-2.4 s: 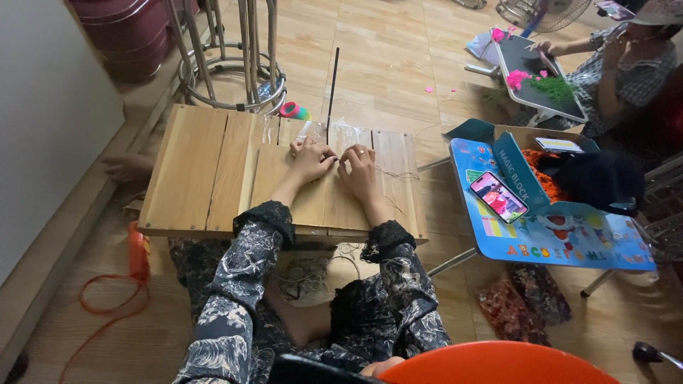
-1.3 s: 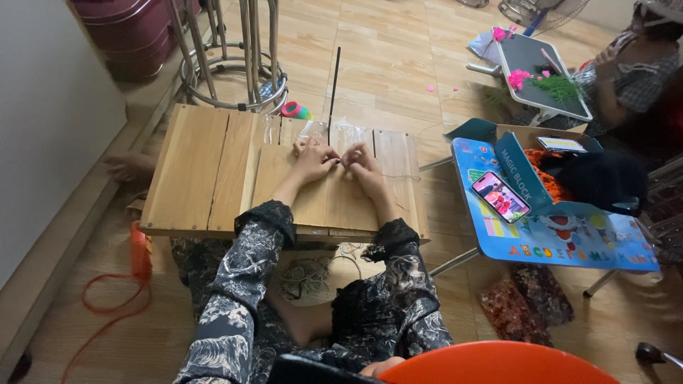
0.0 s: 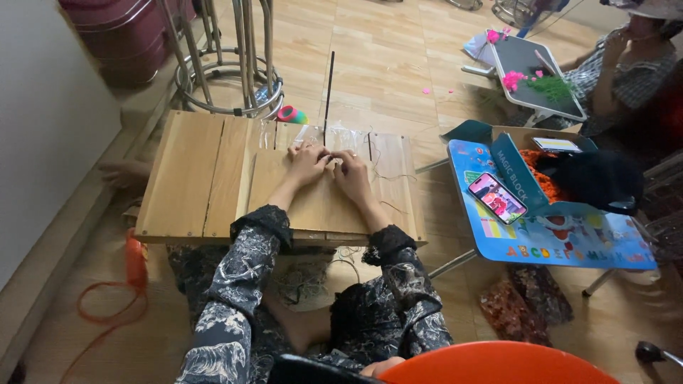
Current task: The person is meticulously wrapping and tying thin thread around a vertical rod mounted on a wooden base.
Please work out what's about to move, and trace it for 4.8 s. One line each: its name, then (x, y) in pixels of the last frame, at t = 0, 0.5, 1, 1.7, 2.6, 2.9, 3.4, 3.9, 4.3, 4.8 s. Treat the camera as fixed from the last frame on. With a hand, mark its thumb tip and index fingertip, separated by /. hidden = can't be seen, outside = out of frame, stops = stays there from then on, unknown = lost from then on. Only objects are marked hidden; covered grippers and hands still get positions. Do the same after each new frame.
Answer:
right hand: (337, 166)/(330, 154) (339, 160)/(335, 155) (342, 159)/(341, 153) (341, 161)/(343, 156) (340, 164)/(339, 165) (338, 167)/(339, 167) (336, 166)/(340, 166) (339, 166)/(342, 167) (340, 168)/(337, 163) (343, 165)/(340, 157)

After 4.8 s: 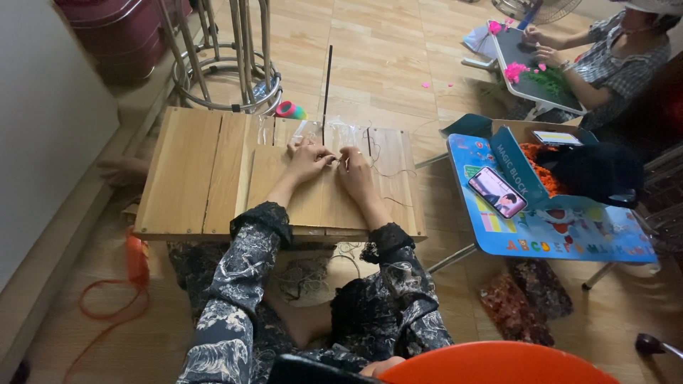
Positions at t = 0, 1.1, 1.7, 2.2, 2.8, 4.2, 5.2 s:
thin brown thread: (383, 175) (356, 172) (345, 160) (370, 174) (345, 167) (384, 172) (386, 175)
right hand: (342, 160)/(340, 152) (363, 173)/(362, 166) (351, 159)/(350, 157) (488, 209)/(483, 212) (350, 165)/(351, 142) (339, 155)/(337, 151) (341, 159)/(339, 158)

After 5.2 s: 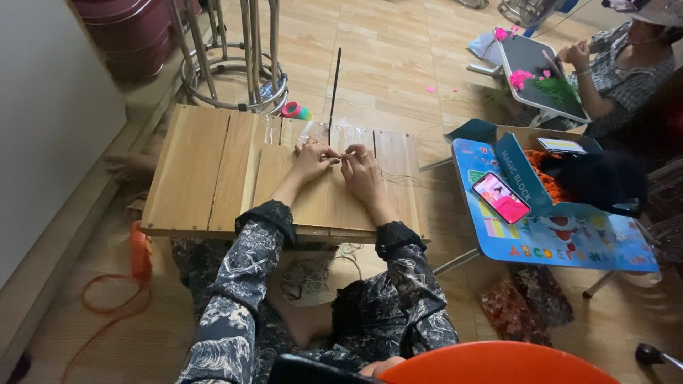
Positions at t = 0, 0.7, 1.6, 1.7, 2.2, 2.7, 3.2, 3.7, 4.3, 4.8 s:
thin brown thread: (390, 177) (390, 178) (389, 178) (390, 178) (390, 178) (390, 179) (393, 177) (379, 165) (389, 173) (393, 173)
right hand: (345, 160)/(343, 160) (344, 162)/(344, 157) (344, 162)/(344, 163) (345, 162)/(347, 162) (343, 161)/(345, 162) (347, 160)/(347, 147) (354, 153)/(352, 149) (449, 146)/(447, 145) (345, 165)/(344, 145) (347, 162)/(349, 155)

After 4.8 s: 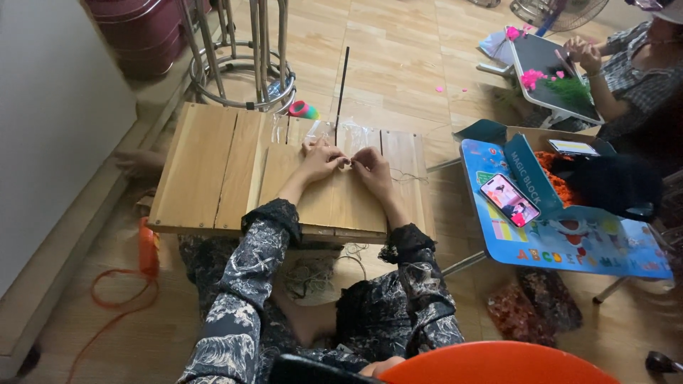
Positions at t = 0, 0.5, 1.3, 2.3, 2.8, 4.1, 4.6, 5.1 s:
right hand: (354, 161)/(355, 155) (352, 162)/(353, 158) (351, 168)/(352, 167) (352, 167)/(353, 166) (354, 167)/(356, 165) (353, 167)/(356, 167) (354, 167)/(356, 169) (355, 167)/(353, 163)

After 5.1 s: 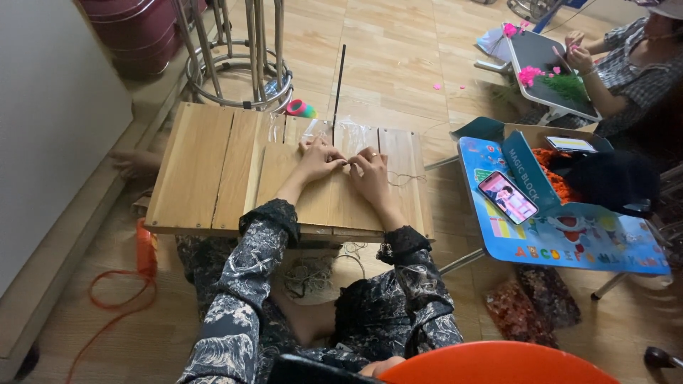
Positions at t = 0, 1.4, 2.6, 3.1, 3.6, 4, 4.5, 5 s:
thin brown thread: (397, 177) (360, 161) (372, 156) (393, 151) stops
right hand: (352, 165)/(350, 161) (362, 149)/(380, 126) (395, 141)/(397, 133) (348, 160)/(346, 158) (350, 162)/(349, 162) (348, 164)/(348, 160) (349, 161)/(352, 159) (350, 163)/(345, 161)

